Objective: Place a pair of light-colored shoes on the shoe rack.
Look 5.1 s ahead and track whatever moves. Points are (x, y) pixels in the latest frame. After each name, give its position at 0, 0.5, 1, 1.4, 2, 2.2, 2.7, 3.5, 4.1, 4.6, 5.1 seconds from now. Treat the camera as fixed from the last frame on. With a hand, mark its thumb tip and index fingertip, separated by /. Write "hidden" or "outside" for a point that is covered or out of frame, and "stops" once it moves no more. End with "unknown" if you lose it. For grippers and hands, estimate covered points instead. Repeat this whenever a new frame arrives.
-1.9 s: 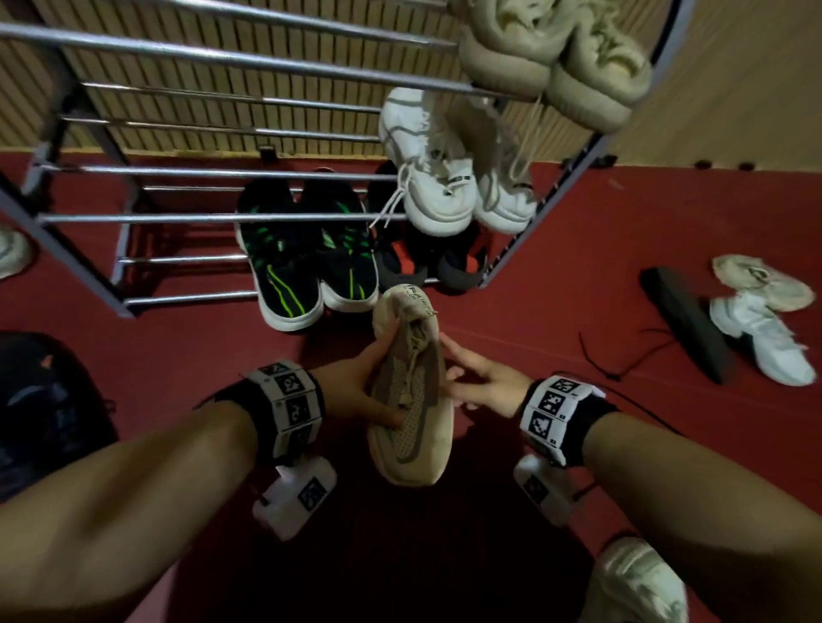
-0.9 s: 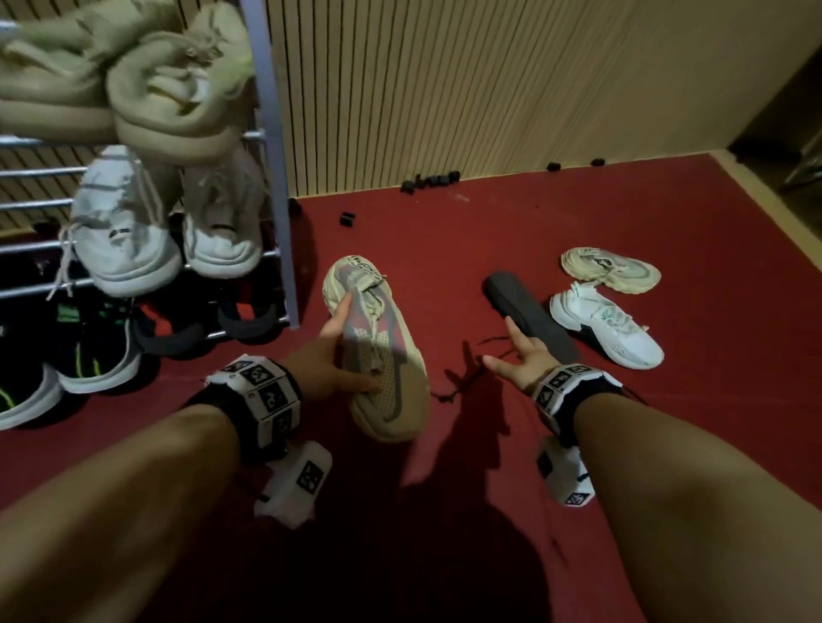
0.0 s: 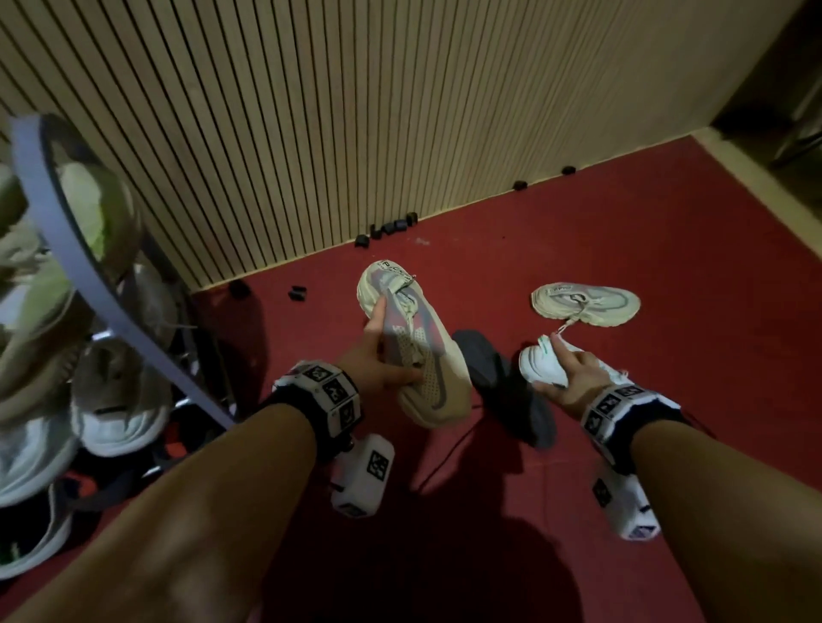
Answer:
beige mesh shoe with grey and pink trim: (416, 344) (449, 312) (566, 270) (619, 267) (665, 249) (609, 278) (478, 383) (467, 430) (467, 430) (467, 430) (450, 417)
beige mesh shoe with grey and pink trim: (586, 304) (586, 304) (586, 304) (579, 305) (575, 323) (573, 325) (496, 294) (383, 362) (343, 384) (327, 405) (346, 440)
left hand: (418, 378)/(375, 294) (446, 350)/(403, 284) (514, 322)/(468, 273) (562, 325)/(517, 282) (588, 312)/(523, 272) (530, 334)/(483, 284) (446, 419)/(405, 363) (411, 425)/(363, 369) (390, 436)/(324, 389) (364, 452)/(310, 405) (374, 493)/(333, 440)
right hand: (532, 380)/(555, 331) (566, 354)/(581, 306) (578, 319)/(576, 270) (605, 322)/(598, 277) (589, 329)/(591, 309) (590, 328)/(592, 327) (514, 296)/(512, 271) (401, 372)/(385, 347) (366, 404)/(347, 366) (414, 433)/(425, 379) (427, 454)/(439, 396)

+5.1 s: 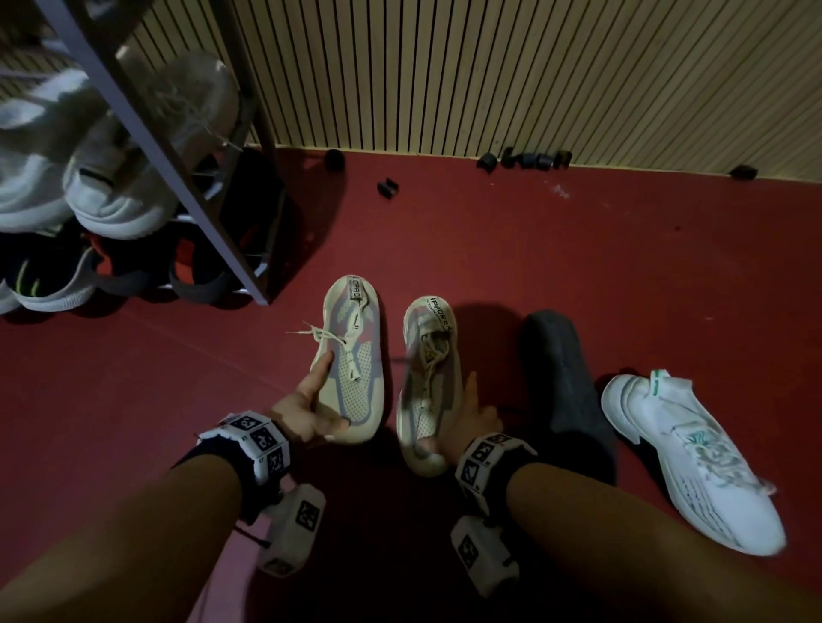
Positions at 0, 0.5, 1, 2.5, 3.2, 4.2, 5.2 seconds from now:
beige mesh shoe with grey and pink trim: (429, 383) (411, 385) (401, 388) hidden hidden outside outside
beige mesh shoe with grey and pink trim: (351, 360) (350, 361) (351, 357) (41, 324) outside outside outside
left hand: (343, 429)/(334, 351) (345, 438)/(331, 355) (358, 431)/(333, 348) outside outside outside outside
right hand: (427, 426)/(477, 371) (428, 406)/(443, 349) (411, 420)/(442, 338) (270, 479)/(233, 249) outside outside outside

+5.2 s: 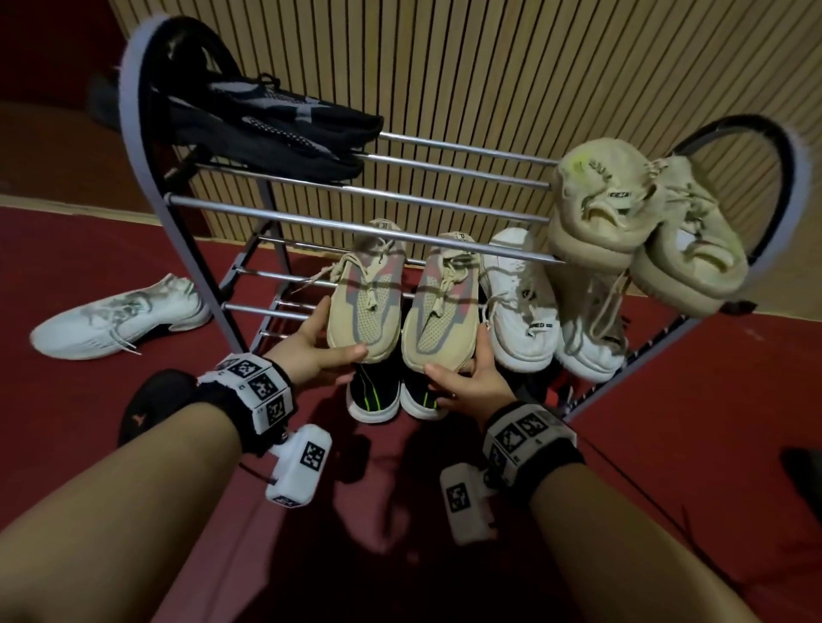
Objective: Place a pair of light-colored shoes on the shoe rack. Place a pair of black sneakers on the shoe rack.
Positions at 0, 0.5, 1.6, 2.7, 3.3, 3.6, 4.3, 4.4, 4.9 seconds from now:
beige mesh shoe with grey and pink trim: (443, 306) (454, 292) stops
beige mesh shoe with grey and pink trim: (367, 293) (389, 289) stops
black sneaker with orange marks: (154, 409) (154, 409) (154, 409) (154, 409) (168, 441) (171, 440) (273, 484) (309, 469) (350, 470)
left hand: (362, 354)/(333, 298) (393, 355)/(372, 291) (387, 338)/(360, 280) (215, 459)/(162, 400) (201, 464)/(150, 418) (188, 455)/(176, 415) (295, 492)/(278, 419) (319, 481)/(315, 411) (361, 481)/(359, 415)
right hand: (426, 363)/(473, 319) (449, 352)/(481, 320) (444, 347)/(487, 313) (342, 434)/(374, 398) (336, 448)/(364, 410) (339, 452)/(364, 409) (374, 451)/(389, 405) (391, 445)/(404, 401) (417, 416)/(420, 400)

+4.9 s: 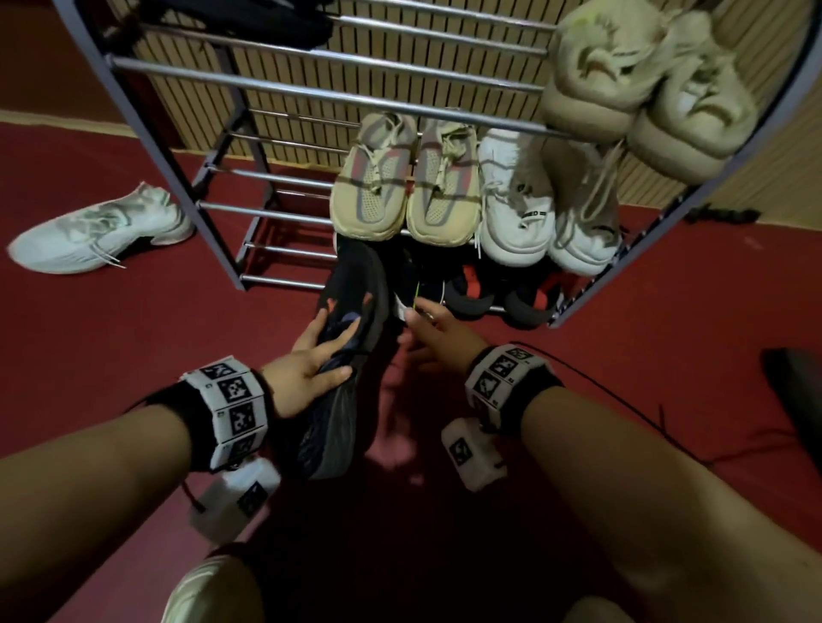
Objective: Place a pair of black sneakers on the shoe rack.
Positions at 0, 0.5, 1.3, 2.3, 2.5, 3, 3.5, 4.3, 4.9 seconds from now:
black sneaker with orange marks: (339, 362) (328, 382) (513, 397) (739, 434) (809, 431) (820, 396) (806, 385) (792, 391) (786, 401)
black sneaker with orange marks: (796, 396) (796, 396) (796, 396) (796, 396) (796, 396) (796, 396) (796, 396) (812, 422) (807, 415)
left hand: (350, 370)/(345, 310) (320, 405)/(319, 305) (490, 401)/(513, 314) (639, 401)/(632, 305) (672, 390)/(636, 299) (703, 369)/(682, 287) (724, 380)/(708, 312) (712, 388)/(699, 323) (699, 394)/(688, 332)
right hand: (404, 311)/(408, 300) (377, 330)/(375, 299) (581, 365)/(617, 355) (727, 404)/(747, 376) (739, 387)/(748, 355) (731, 396)/(749, 370) (799, 446)/outside outside outside

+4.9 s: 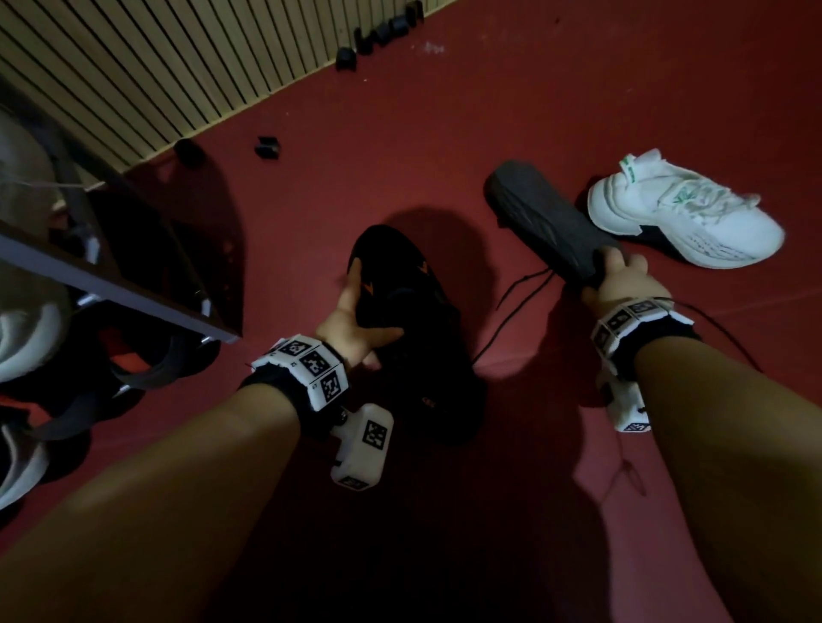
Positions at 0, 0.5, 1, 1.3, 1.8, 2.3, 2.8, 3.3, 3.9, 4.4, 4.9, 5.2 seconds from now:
black sneaker with orange marks: (414, 333) (394, 336) (341, 386) (361, 388) (363, 377) (346, 363) (339, 374) (342, 364) (328, 364) (156, 470) outside outside
black sneaker with orange marks: (555, 229) (514, 324) (471, 415) (469, 406) (455, 387) (437, 374) (437, 360) (447, 342) (443, 331) (366, 321) (204, 446) (161, 507)
left hand: (396, 328)/(354, 256) (374, 334)/(341, 246) (322, 382)/(316, 278) (341, 387)/(339, 288) (344, 381)/(345, 294) (348, 360)/(307, 289) (393, 443)/(340, 357) (389, 442)/(346, 359) (358, 408)/(325, 343) (194, 533)/(160, 432) outside outside
right hand: (591, 290)/(608, 254) (568, 318)/(552, 295) (466, 323)/(459, 271) (439, 419)/(498, 359) (439, 445)/(468, 364) (420, 475)/(448, 382) (438, 444)/(443, 359) (439, 417)/(454, 340) (432, 400)/(455, 322) (345, 425)/(362, 310) outside/(156, 477) outside/(106, 549)

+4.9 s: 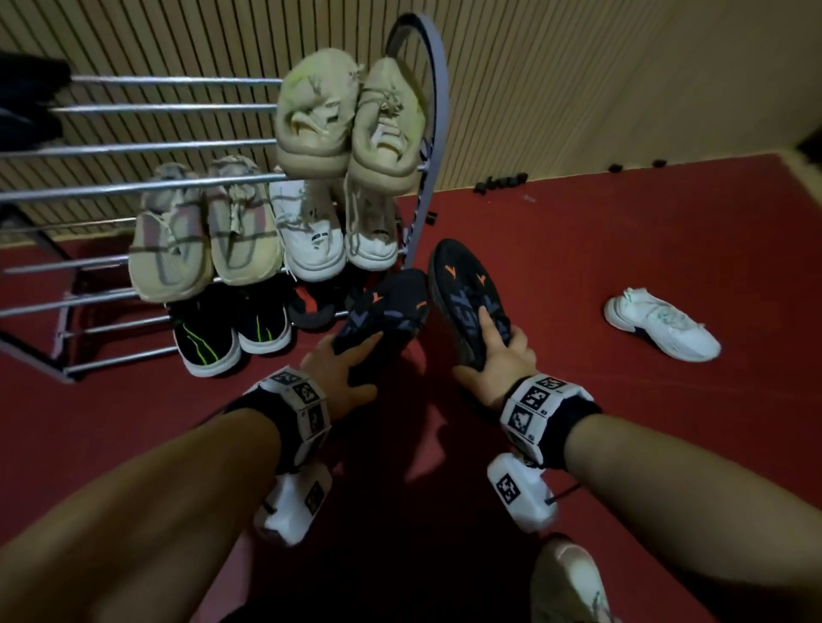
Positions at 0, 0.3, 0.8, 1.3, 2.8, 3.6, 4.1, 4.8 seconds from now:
black sneaker with orange marks: (369, 334) (356, 340) (245, 366) (19, 389) (74, 160) (60, 149) (81, 124) (93, 118)
black sneaker with orange marks: (473, 316) (461, 329) (388, 315) (248, 333) (189, 153) (167, 142) (170, 123) (190, 115)
left hand: (377, 389)/(366, 319) (358, 398)/(356, 325) (258, 427)/(227, 332) (47, 437)/(11, 350) (107, 205)/(81, 138) (55, 207)/(28, 160) (69, 161)/(48, 124) (103, 194)/(49, 109)
right hand: (455, 367)/(484, 307) (440, 380)/(476, 319) (381, 376)/(397, 299) (239, 395)/(258, 302) (123, 170)/(199, 140) (129, 213)/(177, 139) (134, 189)/(178, 130) (167, 187)/(198, 130)

